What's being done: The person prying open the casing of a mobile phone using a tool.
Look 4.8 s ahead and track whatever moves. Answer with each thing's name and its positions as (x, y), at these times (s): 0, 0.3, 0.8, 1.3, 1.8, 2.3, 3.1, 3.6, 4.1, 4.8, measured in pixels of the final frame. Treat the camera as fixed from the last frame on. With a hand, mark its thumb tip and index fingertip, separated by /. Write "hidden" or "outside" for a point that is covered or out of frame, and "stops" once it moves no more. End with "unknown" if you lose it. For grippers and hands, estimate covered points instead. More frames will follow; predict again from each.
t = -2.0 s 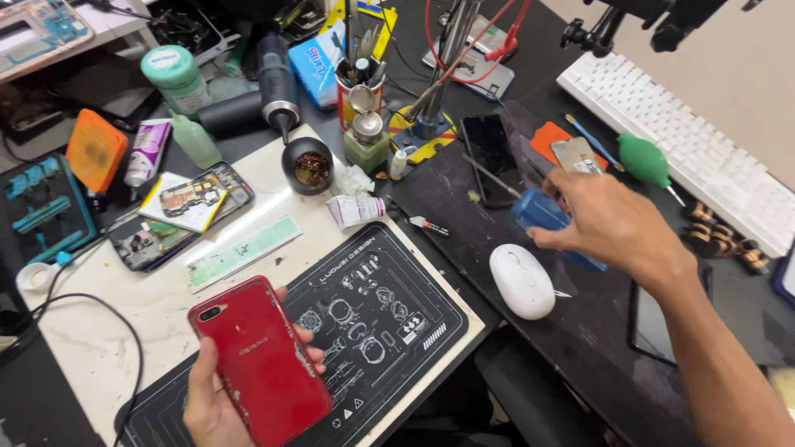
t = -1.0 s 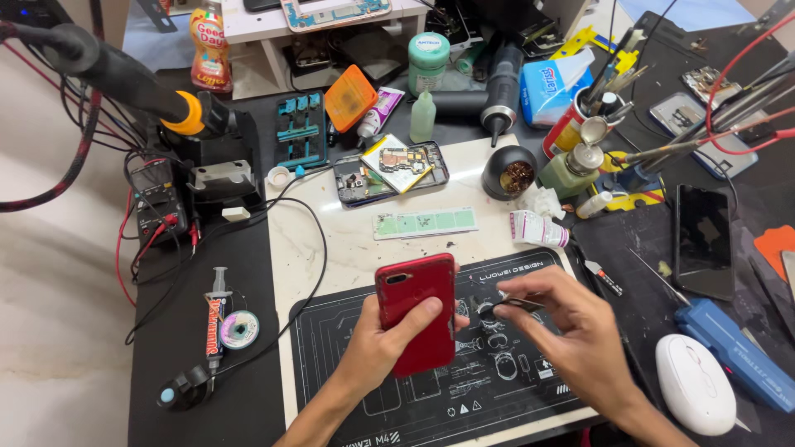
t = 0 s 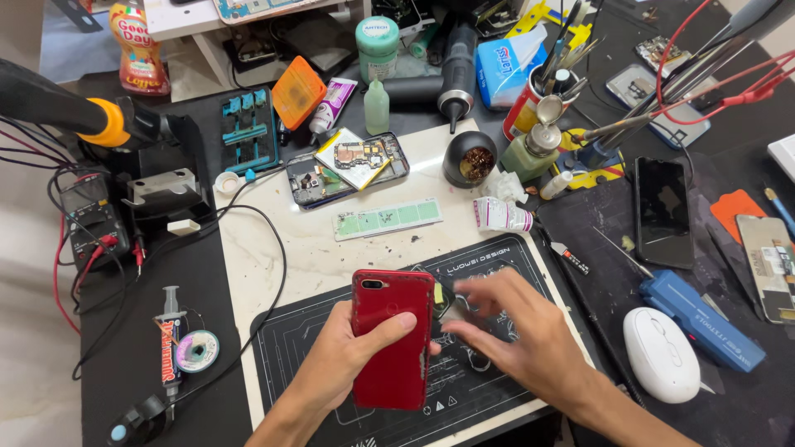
red smartphone: (393, 338) (398, 344) (402, 345) (388, 329) (425, 341) (454, 345) (449, 348) (447, 343) (448, 344) (419, 334)
metal pry knife with black handle: (450, 310) (444, 302) (466, 339) (452, 311) (491, 334) (519, 346) (514, 347) (512, 343) (511, 343) (469, 319)
left hand: (407, 316)/(421, 304) (413, 316)/(429, 302) (417, 317)/(433, 306) (402, 299)/(414, 292) (442, 314)/(452, 314) (475, 323)/(479, 321) (469, 324)/(474, 317) (466, 321)/(472, 312) (468, 323)/(473, 316) (440, 323)/(450, 307)
right hand: (453, 333)/(461, 287) (455, 325)/(447, 299) (454, 326)/(466, 310) (489, 281)/(493, 271) (565, 313)/(574, 289) (622, 363)/(643, 325) (631, 369)/(652, 333) (632, 367)/(652, 331) (629, 362)/(661, 324) (475, 340)/(483, 332)

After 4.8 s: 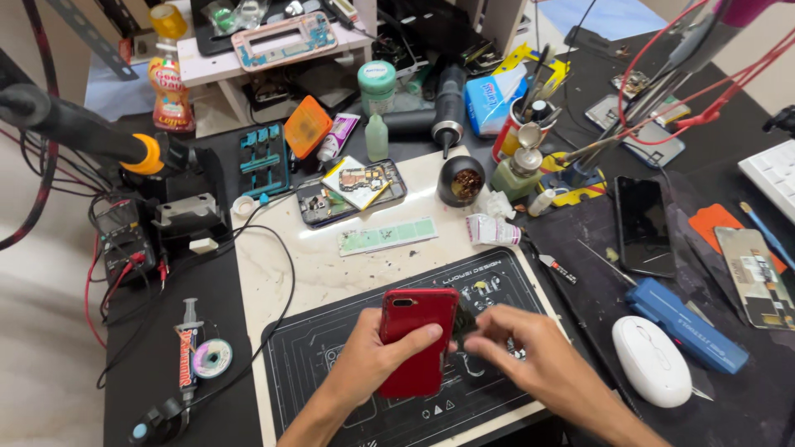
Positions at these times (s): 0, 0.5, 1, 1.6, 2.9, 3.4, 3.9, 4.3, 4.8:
red smartphone: (415, 340) (387, 330) (379, 336) (391, 351) (384, 339) (387, 347) (382, 338) (388, 339) (395, 338)
metal pry knife with black handle: (463, 327) (510, 287) (504, 336) (508, 363) (532, 347) (533, 344) (514, 331) (517, 339) (518, 331)
left hand: (434, 329)/(444, 315) (404, 319)/(417, 295) (410, 335)/(418, 306) (426, 359)/(433, 327) (421, 344)/(428, 316) (422, 359)/(429, 337) (413, 350)/(421, 329) (415, 355)/(425, 331) (421, 345)/(373, 297)
right hand: (468, 346)/(477, 339) (473, 303)/(477, 289) (458, 335)/(463, 319) (461, 351)/(475, 335) (456, 340)/(455, 321) (459, 349)/(455, 329) (448, 342)/(437, 325) (449, 346)/(436, 321) (454, 346)/(446, 325)

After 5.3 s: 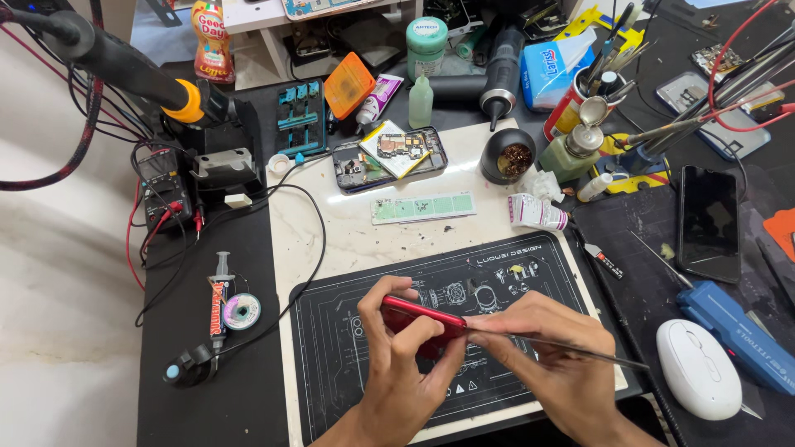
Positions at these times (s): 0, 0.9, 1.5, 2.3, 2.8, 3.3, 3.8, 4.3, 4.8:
red smartphone: (422, 319) (416, 327) (411, 306) (416, 289) (413, 287) (414, 284) (417, 287) stops
metal pry knife with black handle: (565, 348) (567, 382) (549, 334) (672, 120) (625, 100) (657, 121) (567, 313) (558, 310) (556, 311)
left hand: (464, 340)/(438, 315) (463, 348)/(458, 329) (453, 321)/(453, 301) (463, 306)/(454, 280) (460, 306)/(450, 283) (462, 300)/(452, 277) (459, 309)/(456, 281) (454, 312)/(456, 283) (463, 321)/(460, 284)
right hand: (481, 343)/(476, 318) (482, 356)/(476, 331) (487, 333)/(473, 303) (627, 135)/(626, 122) (603, 121)/(610, 112) (599, 135)/(603, 125) (495, 315)/(495, 293) (487, 315)/(485, 294) (484, 314)/(482, 291)

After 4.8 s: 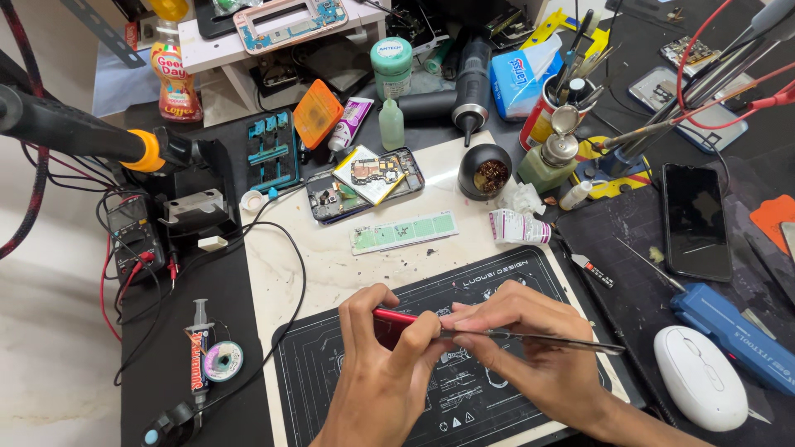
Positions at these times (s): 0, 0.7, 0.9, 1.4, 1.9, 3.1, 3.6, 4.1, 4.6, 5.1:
metal pry knife with black handle: (537, 339) (527, 339) (540, 343) (539, 357) (537, 356) (617, 117) (589, 100) (597, 110) (547, 340) (531, 338)
left hand: (445, 351)/(436, 316) (426, 345)/(437, 313) (430, 345)/(435, 314) (426, 350)/(435, 320) (416, 354)/(438, 324) (430, 339)/(423, 311) (431, 344)/(424, 314) (434, 339)/(425, 312) (434, 336)/(428, 303) (430, 339)/(433, 306)
right hand: (464, 347)/(458, 324) (461, 344)/(453, 324) (464, 343)/(459, 324) (462, 351)/(458, 330) (460, 356)/(453, 336) (584, 141)/(585, 130) (572, 129)/(576, 127) (562, 144)/(565, 132) (483, 338)/(485, 322) (479, 343)/(475, 320)

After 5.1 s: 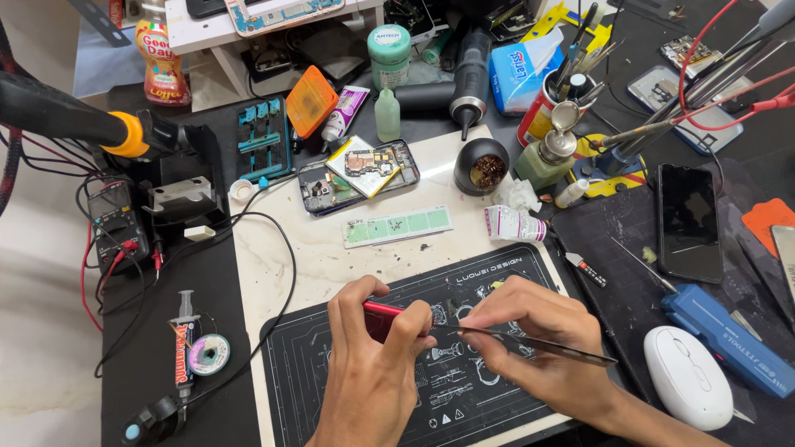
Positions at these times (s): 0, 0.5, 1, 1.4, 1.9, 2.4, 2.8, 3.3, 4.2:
metal pry knife with black handle: (528, 343) (522, 346) (521, 349) (523, 341) (521, 355) (524, 362) (520, 361) (521, 340) (522, 341)
right hand: (474, 346)/(471, 323) (454, 346)/(445, 321) (456, 347)/(455, 332) (458, 344)/(455, 324) (454, 345)/(458, 331) (460, 350)/(470, 341) (456, 350)/(466, 341) (454, 341)/(454, 331) (457, 347)/(465, 335)

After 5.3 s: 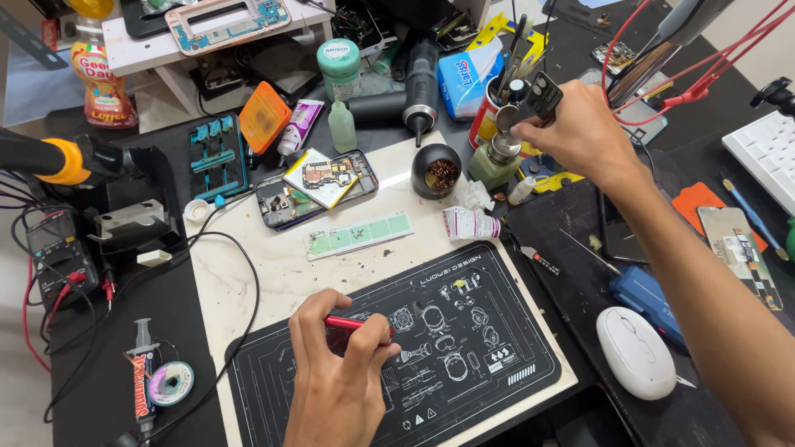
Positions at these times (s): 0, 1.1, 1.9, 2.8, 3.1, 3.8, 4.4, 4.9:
red smartphone: (350, 333) (310, 326) (306, 324) (313, 329) (319, 333) stops
metal pry knife with black handle: (537, 102) (408, 336) (403, 338) (405, 321) (411, 304) (406, 303) (395, 300) (406, 321)
left hand: (391, 343)/(386, 319) (334, 328)/(275, 289) (333, 329)/(282, 291) (338, 328)/(287, 296) (345, 336)/(295, 301) (345, 334)/(302, 299) (343, 336)/(303, 299) (345, 329)/(299, 298)
right hand: (519, 133)/(530, 120) (349, 330)/(353, 316) (346, 332)/(346, 315) (350, 330)/(339, 310) (360, 331)/(348, 314) (360, 335)/(359, 319) (352, 335)/(355, 314) (351, 333)/(338, 315)

